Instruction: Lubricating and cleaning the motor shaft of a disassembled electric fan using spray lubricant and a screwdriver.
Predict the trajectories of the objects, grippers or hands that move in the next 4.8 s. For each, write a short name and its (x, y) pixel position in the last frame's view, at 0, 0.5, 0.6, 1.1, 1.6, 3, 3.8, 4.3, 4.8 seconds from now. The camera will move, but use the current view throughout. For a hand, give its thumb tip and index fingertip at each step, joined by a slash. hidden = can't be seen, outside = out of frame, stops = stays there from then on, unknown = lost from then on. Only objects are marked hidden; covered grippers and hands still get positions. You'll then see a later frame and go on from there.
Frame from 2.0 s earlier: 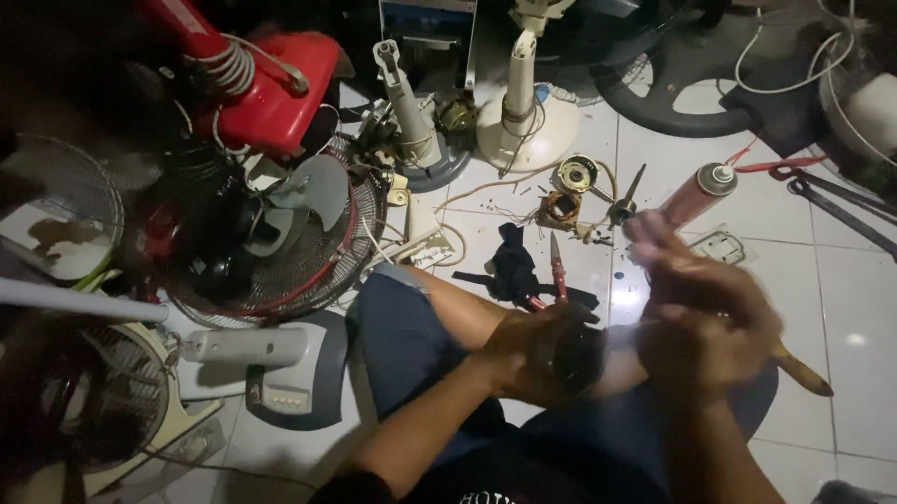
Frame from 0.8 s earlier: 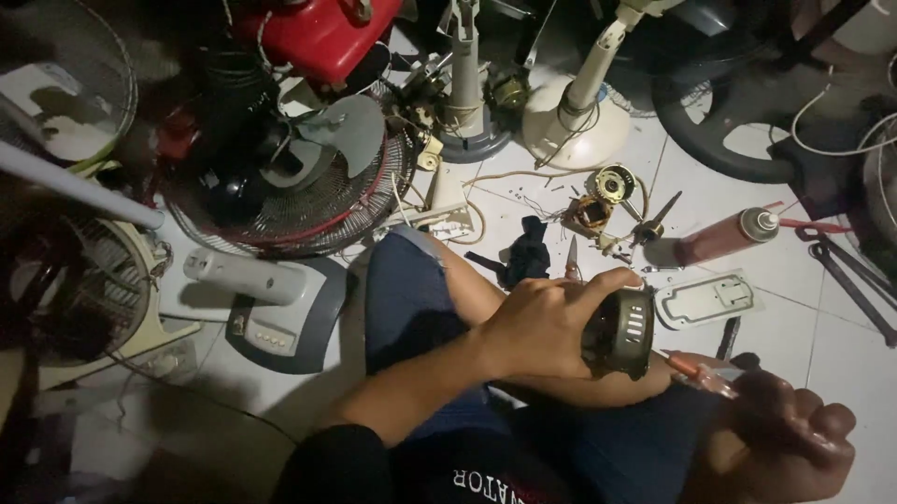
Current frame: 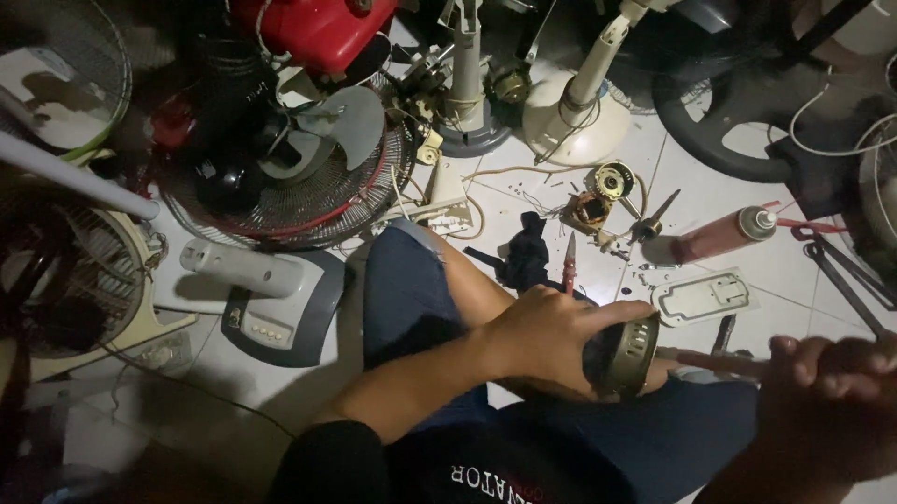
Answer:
round metal motor end cover: (624, 356) (614, 335) (612, 339) (620, 353) (605, 347) (585, 317) (585, 358) (589, 332) (590, 338)
screwdriver with clear and orange handle: (715, 364) (702, 380) (700, 383) (706, 367) (726, 368) (655, 387) (694, 374) (682, 385) (673, 381)
left hand: (617, 381)/(643, 302) (611, 370)/(632, 283) (609, 366)/(630, 283) (617, 375)/(642, 297) (603, 375)/(630, 293) (599, 358)/(601, 268) (593, 397)/(621, 315) (596, 380)/(612, 284) (595, 380)/(615, 288)
right hand: outside/(871, 371) (843, 447)/(816, 456) (832, 455)/(811, 454) (845, 400)/(850, 410) (885, 403)/(886, 415) (749, 482)/(736, 489) (859, 388)/(838, 391) (805, 460)/(803, 457) (800, 435)/(781, 438)

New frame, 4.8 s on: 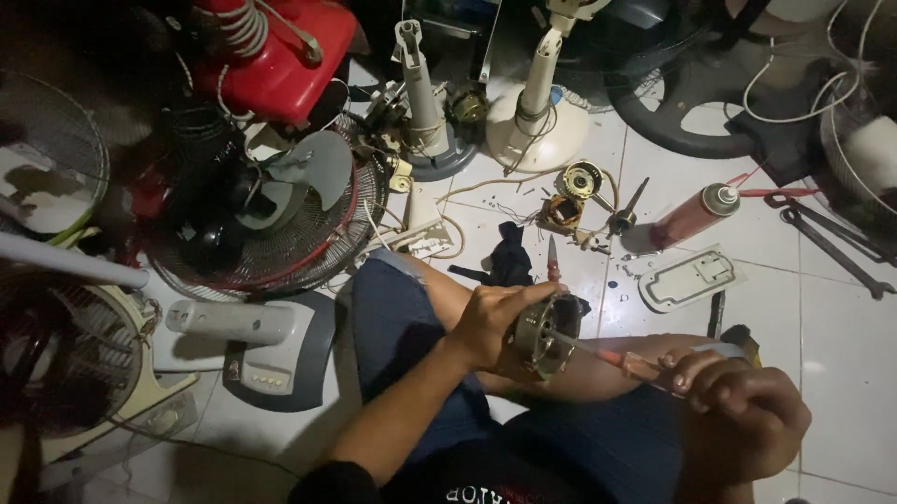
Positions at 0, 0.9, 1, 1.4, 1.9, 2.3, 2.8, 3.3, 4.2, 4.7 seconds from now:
round metal motor end cover: (547, 335) (537, 326) (538, 348) (551, 323) (559, 349) (530, 350) (529, 328) (533, 365) (539, 352) (535, 350)
screwdriver with clear and orange handle: (625, 363) (595, 377) (611, 372) (602, 360) (633, 363) (606, 367) (584, 371) (622, 378) (594, 379) (597, 376)
left hand: (558, 374)/(562, 284) (542, 376)/(557, 281) (542, 382)/(563, 301) (548, 366)/(570, 281) (547, 385)/(582, 307) (532, 356)/(562, 310) (524, 376)/(555, 287) (506, 401)/(565, 331) (534, 386)/(568, 315) (526, 378)/(558, 310)
right hand: (741, 394)/(723, 399) (700, 466)/(687, 478) (737, 422)/(730, 429) (710, 445)/(699, 457) (763, 391)/(743, 394) (732, 431)/(728, 413) (674, 445)/(660, 453) (760, 392)/(746, 390) (705, 466)/(702, 460) (708, 451)/(710, 444)

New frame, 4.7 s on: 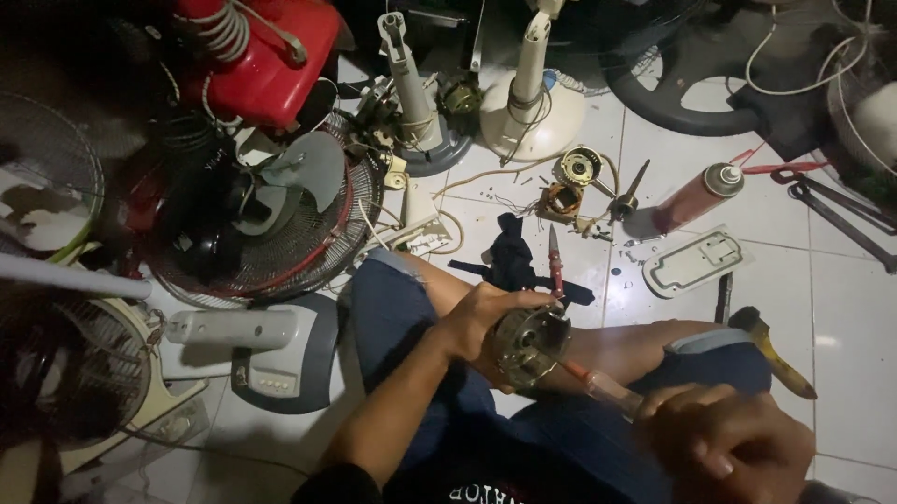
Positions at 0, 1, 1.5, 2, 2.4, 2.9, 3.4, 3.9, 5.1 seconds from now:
round metal motor end cover: (531, 346) (520, 325) (529, 325) (528, 256) (522, 259) (531, 252) stops
screwdriver with clear and orange handle: (589, 377) (665, 282) (632, 264) (623, 284) (599, 291) (574, 261) (591, 241) (620, 208) (620, 208)
red-handled knife: (555, 262) (555, 262) (555, 262) (555, 262) (555, 262) (555, 262) (572, 254) (619, 214) (596, 232)
left hand: (524, 374)/(554, 305) (529, 341)/(539, 285) (537, 322)/(553, 280) (534, 294)/(532, 225) (536, 283)/(523, 227) (545, 267)/(539, 221) (551, 258)/(535, 217) (540, 252)/(529, 224) (534, 253)/(528, 223)
right hand: (703, 456)/(705, 449) (709, 313)/(711, 298) (648, 280)/(651, 271) (639, 299)/(638, 289) (621, 304)/(619, 297) (583, 290)/(590, 281) (581, 271)/(586, 277) (661, 215)/(663, 208) (577, 265)/(584, 246)

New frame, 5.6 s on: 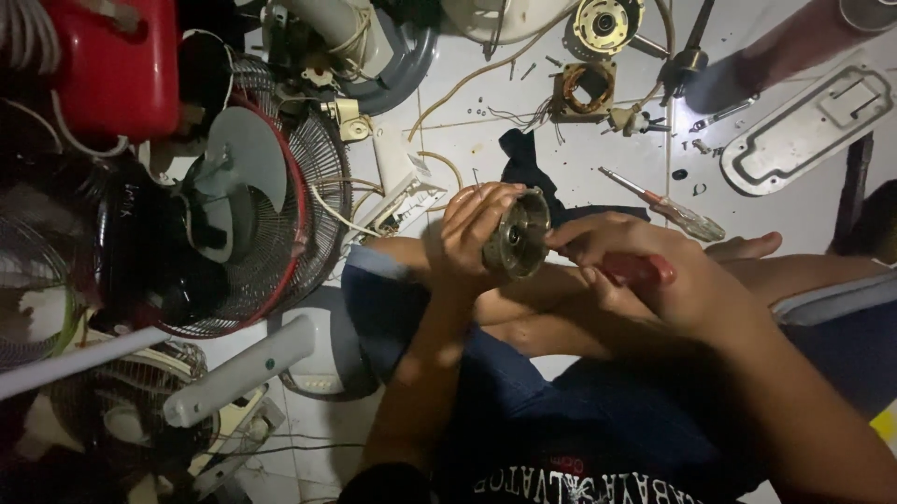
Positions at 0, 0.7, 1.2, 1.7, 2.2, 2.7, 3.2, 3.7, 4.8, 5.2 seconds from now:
round metal motor end cover: (519, 234) (522, 240) (523, 241) (526, 240) (527, 242) (525, 242) (523, 241) (534, 243) (540, 245) (533, 243)
red-handled knife: (617, 262) (630, 249) (621, 242) (618, 252) (627, 243) (631, 240) (634, 240) (641, 240) (624, 248) (688, 229)
left hand: (543, 225)/(509, 197) (547, 237)/(514, 203) (541, 233)/(521, 206) (543, 241)/(525, 205) (539, 250)/(529, 200) (544, 262)/(528, 196) (545, 234)/(524, 203) (543, 241)/(540, 210) (538, 296)/(553, 213) (549, 259)/(538, 202)
right hand: (587, 295)/(586, 264) (594, 276)/(604, 246) (580, 272)/(594, 242) (584, 279)/(590, 256) (597, 262)/(604, 244) (597, 258)/(606, 241) (605, 270)/(615, 241) (606, 269)/(619, 249) (594, 266)/(588, 248) (681, 236)/(673, 230)

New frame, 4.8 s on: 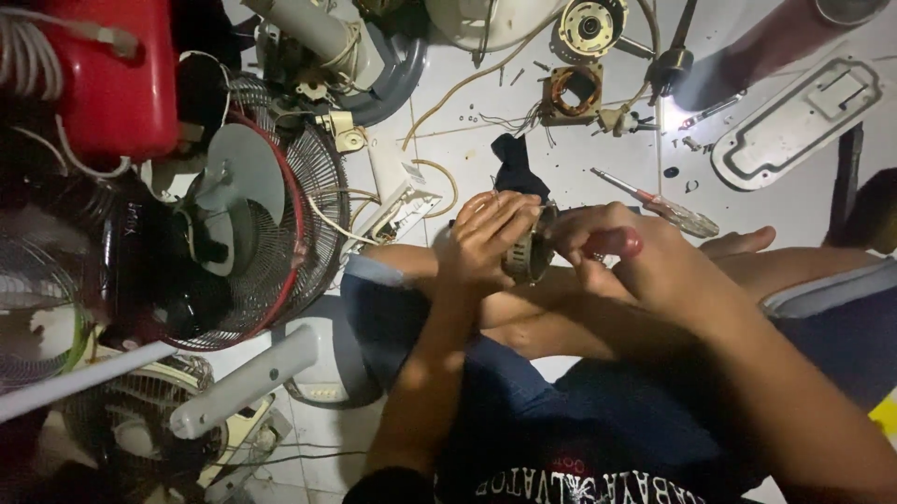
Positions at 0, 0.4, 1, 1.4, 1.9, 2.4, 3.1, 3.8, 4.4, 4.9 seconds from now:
round metal motor end cover: (530, 244) (521, 241) (500, 217) (479, 192) (496, 205) (483, 197) (461, 199) (459, 197) (481, 210) (483, 218)
red-handled knife: (605, 242) (666, 221) (611, 175) (553, 196) (575, 196) (558, 196) hidden hidden hidden hidden
black cloth rag: (516, 165) (516, 165) (516, 165) (516, 165) (516, 165) (516, 165) (498, 214) (494, 212) (466, 208) (465, 218)
left hand: (529, 294)/(541, 211) (538, 257)/(524, 200) (524, 235)/(481, 178) (504, 213)/(457, 159) (517, 229)/(479, 167) (505, 227)/(469, 166) (491, 218)/(435, 167) (495, 214)/(434, 164) (517, 236)/(469, 174) (518, 247)/(472, 179)
right hand: (578, 261)/(572, 243) (660, 229)/(652, 223) (601, 196)/(599, 173) (566, 212)/(570, 194) (578, 229)/(574, 212) (578, 217)/(577, 200) (524, 215)/(522, 202) (539, 169)/(529, 163) (506, 210)/(490, 191) (514, 224)/(515, 219)

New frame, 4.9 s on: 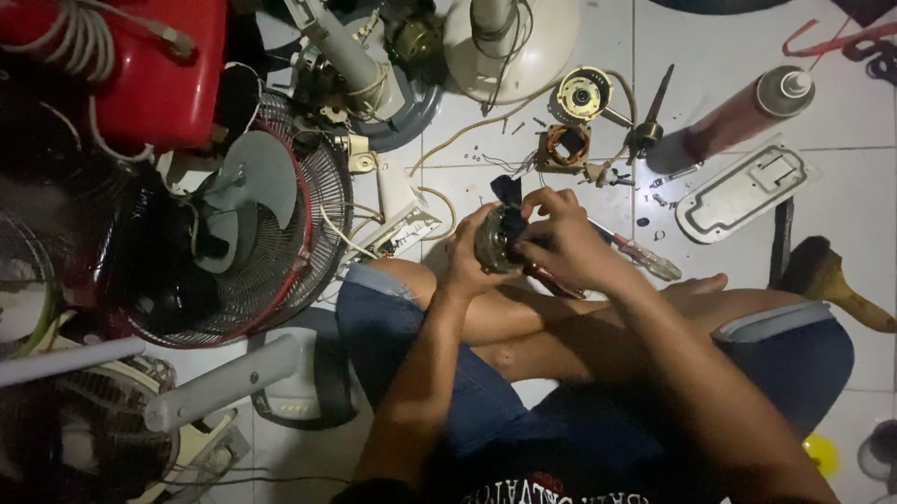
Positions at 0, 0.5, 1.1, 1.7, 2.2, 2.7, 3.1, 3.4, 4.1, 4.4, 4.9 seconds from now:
round metal motor end cover: (499, 241) (500, 241) (503, 239) (507, 244) (509, 248) (511, 245) (515, 251) (519, 250) (526, 237) (535, 227) (522, 214)
black cloth rag: (513, 220) (528, 233) (518, 235) (515, 242) (519, 242) (523, 241) (523, 255) (528, 250) (536, 237) (553, 232) (538, 248)
left hand: (528, 270)/(493, 205) (528, 273)/(495, 206) (529, 268)/(497, 203) (527, 268)/(503, 207) (532, 278)/(514, 208) (536, 281)/(517, 208) (536, 292)/(525, 216) (530, 295)/(527, 222) (525, 264)/(518, 204) (537, 256)/(510, 188) (541, 261)/(490, 176)
right hand: (529, 247)/(530, 244) (537, 241)/(532, 210) (530, 253)/(536, 224) (526, 264)/(522, 245) (518, 256)/(518, 232) (538, 259)/(545, 237) (547, 277)/(537, 260) (544, 253)/(535, 234) (527, 246)/(542, 214) (555, 211)/(578, 188) (559, 211)/(568, 192)

